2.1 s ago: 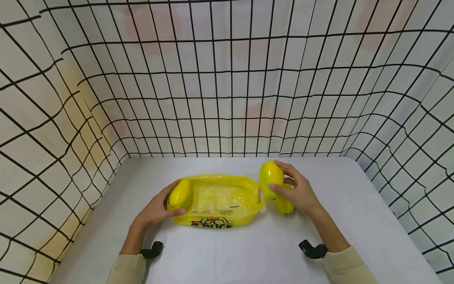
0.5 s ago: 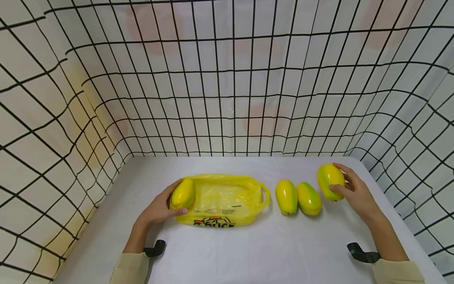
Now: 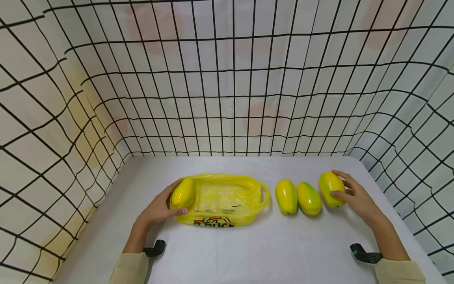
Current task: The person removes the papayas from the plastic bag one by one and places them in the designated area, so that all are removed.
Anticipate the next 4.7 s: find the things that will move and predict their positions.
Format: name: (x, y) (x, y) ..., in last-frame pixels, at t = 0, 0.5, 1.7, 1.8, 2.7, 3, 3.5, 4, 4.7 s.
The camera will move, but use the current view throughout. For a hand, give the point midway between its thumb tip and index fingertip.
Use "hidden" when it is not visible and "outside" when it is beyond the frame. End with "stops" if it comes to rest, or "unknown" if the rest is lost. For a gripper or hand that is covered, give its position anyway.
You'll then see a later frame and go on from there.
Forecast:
right hand: (334, 178) (333, 184) (331, 184) (330, 185) (331, 183) (333, 182) (336, 179) (334, 174) (307, 172)

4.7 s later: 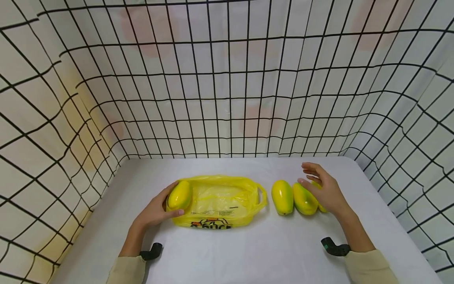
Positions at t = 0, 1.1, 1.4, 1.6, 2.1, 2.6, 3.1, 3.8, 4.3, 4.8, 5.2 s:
right hand: (303, 172) (254, 174) (245, 176) (239, 178) (226, 181) (211, 185) (200, 189) (187, 192) stops

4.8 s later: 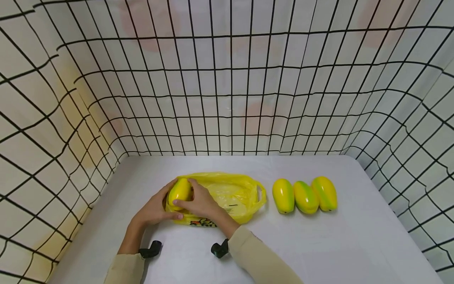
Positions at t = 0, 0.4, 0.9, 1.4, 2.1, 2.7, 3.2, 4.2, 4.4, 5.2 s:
yellow-green papaya: (179, 194) (182, 194) (190, 191) (200, 189) (217, 185) (228, 185) (239, 184) (268, 183) (275, 181) (299, 182)
right hand: (185, 189) (187, 189) (195, 186) (205, 184) (221, 182) (233, 181) (244, 180) (271, 177) (279, 175) (304, 174)

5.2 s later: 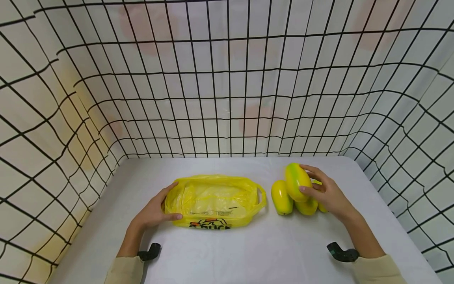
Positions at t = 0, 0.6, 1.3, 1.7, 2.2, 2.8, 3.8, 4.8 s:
yellow-green papaya: (298, 183) (317, 181) (331, 183) (341, 181) (349, 184) (347, 192) (344, 193) (342, 194)
right hand: (302, 175) (322, 173) (336, 174) (347, 173) (353, 177) (348, 182) (347, 185) (345, 187)

